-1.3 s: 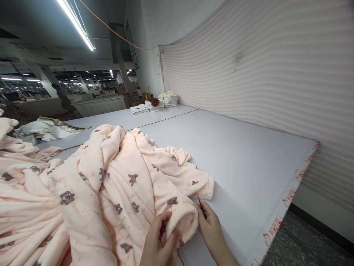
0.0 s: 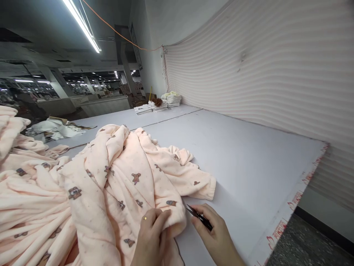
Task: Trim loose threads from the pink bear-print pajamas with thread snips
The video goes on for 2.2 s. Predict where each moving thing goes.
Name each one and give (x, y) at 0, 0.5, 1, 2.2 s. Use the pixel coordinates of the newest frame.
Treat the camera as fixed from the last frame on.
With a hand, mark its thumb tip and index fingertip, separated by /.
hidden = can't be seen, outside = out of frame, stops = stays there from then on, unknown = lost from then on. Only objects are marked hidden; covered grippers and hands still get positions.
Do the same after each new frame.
black thread snips: (199, 217) (185, 226) (210, 191) (208, 221)
pink bear-print pajamas: (123, 196) (123, 192) (121, 185) (128, 184)
left hand: (167, 224)/(172, 215) (166, 227)/(167, 231) (186, 246)/(189, 233) (187, 219)/(187, 210)
right hand: (192, 218)/(186, 210) (184, 226)/(177, 221) (214, 193)/(206, 188) (206, 220)/(200, 216)

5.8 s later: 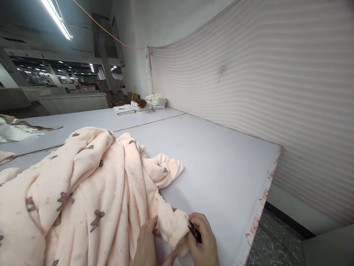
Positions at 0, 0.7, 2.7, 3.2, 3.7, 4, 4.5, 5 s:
black thread snips: (195, 232) (191, 236) (183, 219) outside outside outside outside outside
pink bear-print pajamas: (94, 203) (94, 204) (88, 199) (92, 218) (73, 254) (70, 262) outside (68, 263)
right hand: (190, 228)/(187, 225) (187, 238)/(180, 229) (180, 213)/(176, 214) outside/(200, 259) unknown

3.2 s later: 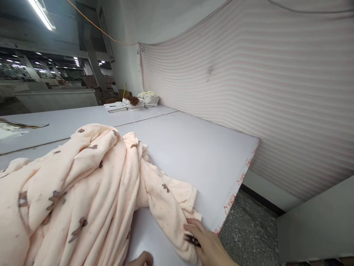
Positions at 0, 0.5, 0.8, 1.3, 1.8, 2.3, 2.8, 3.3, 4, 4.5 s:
black thread snips: (192, 240) (193, 243) (195, 246) (182, 260) (182, 262) (186, 250) (182, 251) (188, 245) (191, 231) (182, 230)
pink bear-print pajamas: (91, 199) (79, 221) (78, 226) (78, 227) (78, 224) (79, 222) (78, 221) (81, 219) stops

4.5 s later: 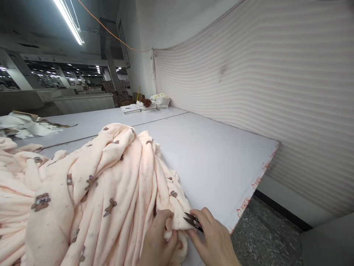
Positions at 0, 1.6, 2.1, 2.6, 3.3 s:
black thread snips: (194, 222) (175, 180) (198, 187) (206, 191) (196, 208)
pink bear-print pajamas: (108, 199) (107, 186) (113, 184) (114, 191) (106, 197)
right hand: (194, 223)/(189, 213) (173, 180)/(174, 177) (193, 188)/(197, 198) (201, 191)/(194, 192) (187, 204)/(185, 200)

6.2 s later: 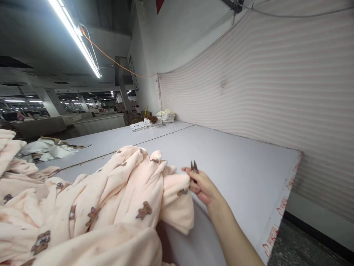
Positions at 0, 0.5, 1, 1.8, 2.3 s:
black thread snips: (194, 168) (224, 210) (231, 235) outside outside
pink bear-print pajamas: (113, 211) (124, 215) (125, 221) (117, 232) (118, 233)
right hand: (186, 168)/(181, 172) (216, 212)/(211, 212) (220, 229)/(218, 236) outside outside

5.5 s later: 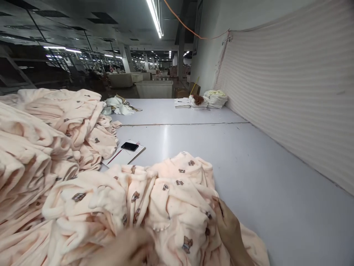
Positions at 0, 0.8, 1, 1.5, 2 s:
black thread snips: hidden hidden (227, 208) (221, 214) (211, 209)
pink bear-print pajamas: (158, 211) (172, 196) stops
left hand: (149, 227)/(152, 221) (199, 238)/(196, 239) (206, 239)/(203, 223) (208, 243)/(204, 226) (194, 226)/(199, 208)

